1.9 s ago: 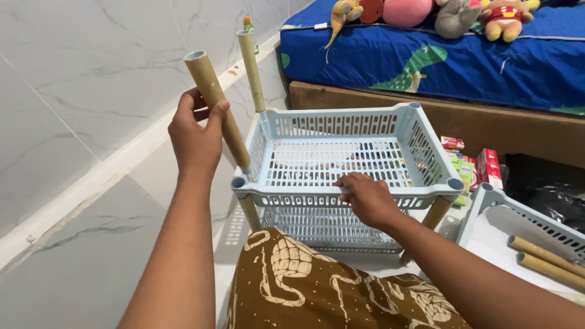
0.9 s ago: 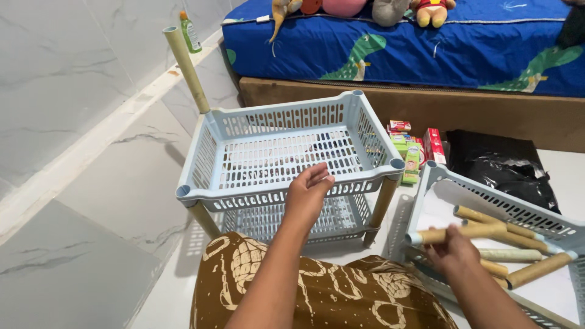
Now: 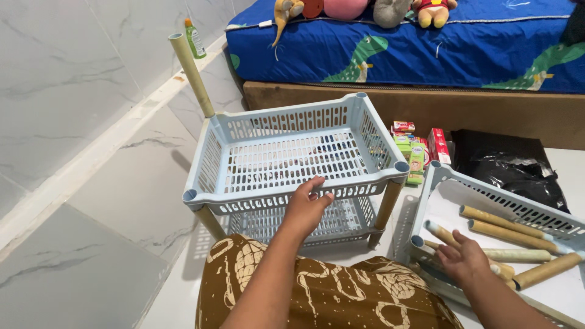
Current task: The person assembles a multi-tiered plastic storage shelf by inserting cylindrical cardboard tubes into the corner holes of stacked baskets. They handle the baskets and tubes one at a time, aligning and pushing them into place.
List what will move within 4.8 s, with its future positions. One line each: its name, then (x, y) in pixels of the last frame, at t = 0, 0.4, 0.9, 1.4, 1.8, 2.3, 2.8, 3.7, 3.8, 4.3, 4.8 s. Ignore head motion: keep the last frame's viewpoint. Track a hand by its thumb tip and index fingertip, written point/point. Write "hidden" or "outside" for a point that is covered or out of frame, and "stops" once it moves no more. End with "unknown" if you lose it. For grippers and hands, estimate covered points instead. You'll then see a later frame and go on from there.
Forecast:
brown cardboard tube: (466, 248) (469, 210) stops
pale yellow cardboard tube: (192, 76) (192, 76) (192, 76) (192, 76) (192, 76) (193, 77) (193, 75) (183, 71) (183, 72) (177, 61) (203, 92)
light blue two-tier basket shelf: (292, 163) (297, 158) (292, 166) (298, 168) (298, 162) (286, 154) (275, 150) (277, 154) (276, 154) (279, 154) (293, 158)
left hand: (332, 196)/(324, 179) (304, 182)/(296, 166) (302, 199)/(299, 194) (246, 173)/(238, 160) (224, 171)/(195, 155) (223, 171)/(195, 153) (223, 171)/(196, 151) (220, 176)/(193, 152) stops
right hand: (457, 235)/(453, 239) (441, 165)/(446, 157) (328, 165)/(326, 156) (289, 162)/(289, 155) (249, 123)/(246, 111) (198, 91)/(209, 73) (193, 87)/(199, 79) (197, 95)/(205, 79) (198, 94)/(201, 82) (193, 83)/(195, 68) (215, 105)/(220, 98)

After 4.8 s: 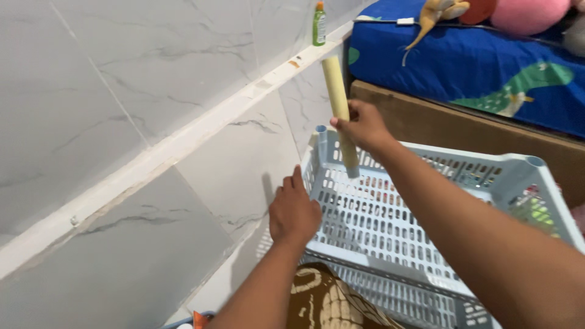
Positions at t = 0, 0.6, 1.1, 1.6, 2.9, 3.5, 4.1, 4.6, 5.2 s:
pale yellow cardboard tube: (340, 117) (492, 216) outside outside outside stops
light blue two-tier basket shelf: (420, 224) (417, 235) (423, 237) (431, 237) (393, 218) (387, 220) (396, 199) (394, 204) (380, 197)
left hand: (313, 203)/(293, 167) (367, 196)/(360, 179) outside outside (545, 319)/(528, 297) (539, 320)/(532, 302) (536, 204)/(521, 189) (572, 209)/(512, 190) (555, 194)/(513, 179)
right hand: (331, 121)/(336, 111) (454, 180)/(445, 182) outside outside (508, 307)/(530, 292) (496, 310)/(524, 288) (481, 250)/(491, 244) (458, 262)/(458, 271) (441, 262)/(444, 268)

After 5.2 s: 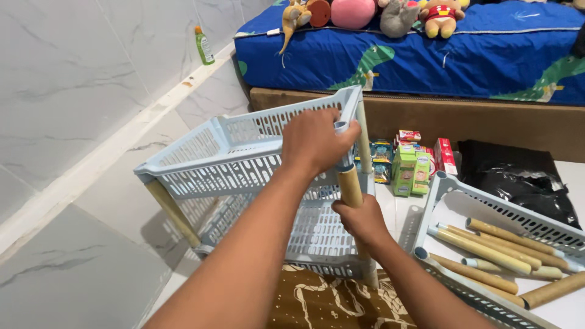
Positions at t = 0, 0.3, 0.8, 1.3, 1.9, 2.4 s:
light blue two-tier basket shelf: (265, 167) (300, 158) (304, 152) (287, 160) (276, 159) (263, 154)
left hand: (357, 124)/(341, 124) (353, 133)/(338, 125) (332, 120)/(317, 122) (299, 129)/(295, 131) (276, 105)/(273, 101) (304, 87)/(295, 87)
right hand: (333, 207)/(339, 212) (330, 204)/(339, 215) (250, 225)/(252, 191) (375, 151)/(371, 159) (345, 130)/(339, 150) (327, 120)/(322, 136)

